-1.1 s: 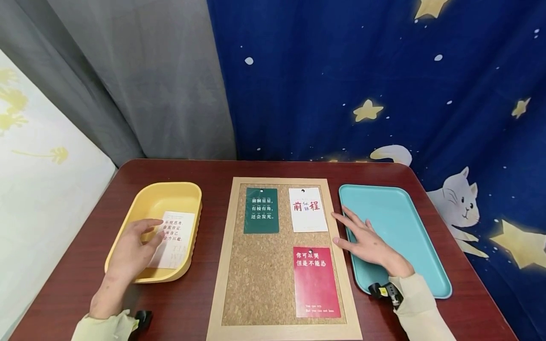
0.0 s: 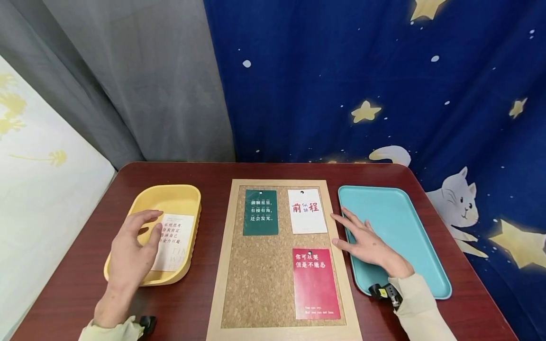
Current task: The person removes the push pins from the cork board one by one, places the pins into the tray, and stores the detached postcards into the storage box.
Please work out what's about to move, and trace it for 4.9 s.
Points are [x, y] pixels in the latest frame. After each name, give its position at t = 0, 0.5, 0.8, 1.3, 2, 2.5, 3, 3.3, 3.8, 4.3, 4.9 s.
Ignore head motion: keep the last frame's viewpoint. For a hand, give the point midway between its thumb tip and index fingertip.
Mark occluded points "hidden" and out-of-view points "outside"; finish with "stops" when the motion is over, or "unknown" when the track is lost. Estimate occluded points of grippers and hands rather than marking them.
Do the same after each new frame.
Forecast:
left hand: [154, 220] [168, 219] [181, 222] [217, 231] [250, 248] [268, 259] [288, 276] [293, 281] [297, 287] unknown

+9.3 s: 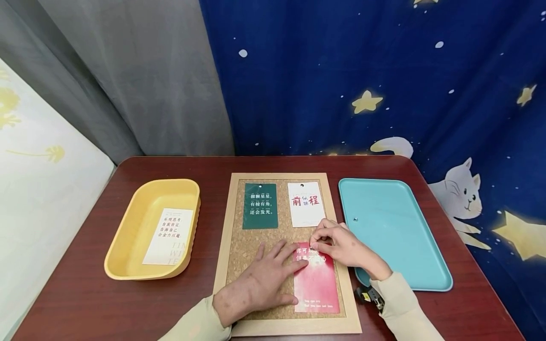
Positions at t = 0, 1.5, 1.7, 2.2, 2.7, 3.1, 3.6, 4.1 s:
small metal push pin: [311, 245] [316, 238] [319, 235] [331, 226] [338, 225] [344, 225] [351, 226] [355, 226]
right hand: [308, 248] [313, 238] [316, 235] [329, 227] [335, 224] [341, 224] [349, 226] [351, 227]

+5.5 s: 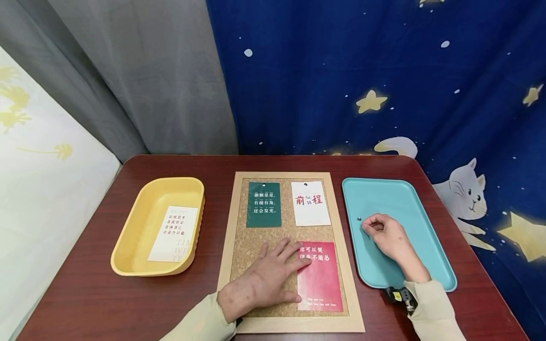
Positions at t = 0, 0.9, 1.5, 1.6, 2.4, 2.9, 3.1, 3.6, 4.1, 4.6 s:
right hand: [360, 227] [349, 226] [336, 229] [334, 228] stops

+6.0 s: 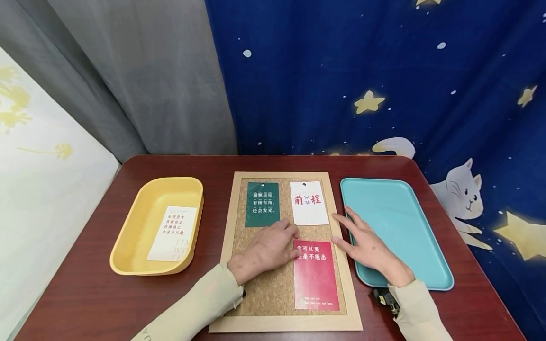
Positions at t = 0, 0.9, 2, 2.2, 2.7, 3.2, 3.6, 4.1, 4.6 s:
red postcard: [316, 275] [315, 274] [312, 268] [313, 267] [308, 257] [304, 249] [302, 242] [298, 240] [293, 237]
left hand: [294, 248] [294, 249] [291, 245] [291, 244] [292, 232] [289, 229] [289, 228] [287, 222] [283, 218]

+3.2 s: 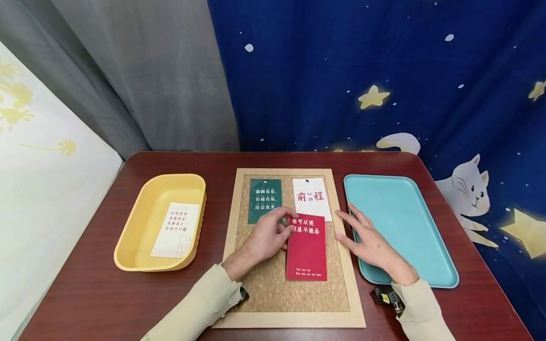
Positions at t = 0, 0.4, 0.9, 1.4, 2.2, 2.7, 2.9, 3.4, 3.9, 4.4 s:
red postcard: [306, 246] [305, 239] [300, 237] [296, 234] [277, 222] [269, 219] [266, 217] [256, 214] [247, 210] [235, 209]
left hand: [292, 226] [292, 225] [290, 219] [285, 215] [265, 205] [254, 200] [252, 199] [239, 194] [230, 190] [219, 189]

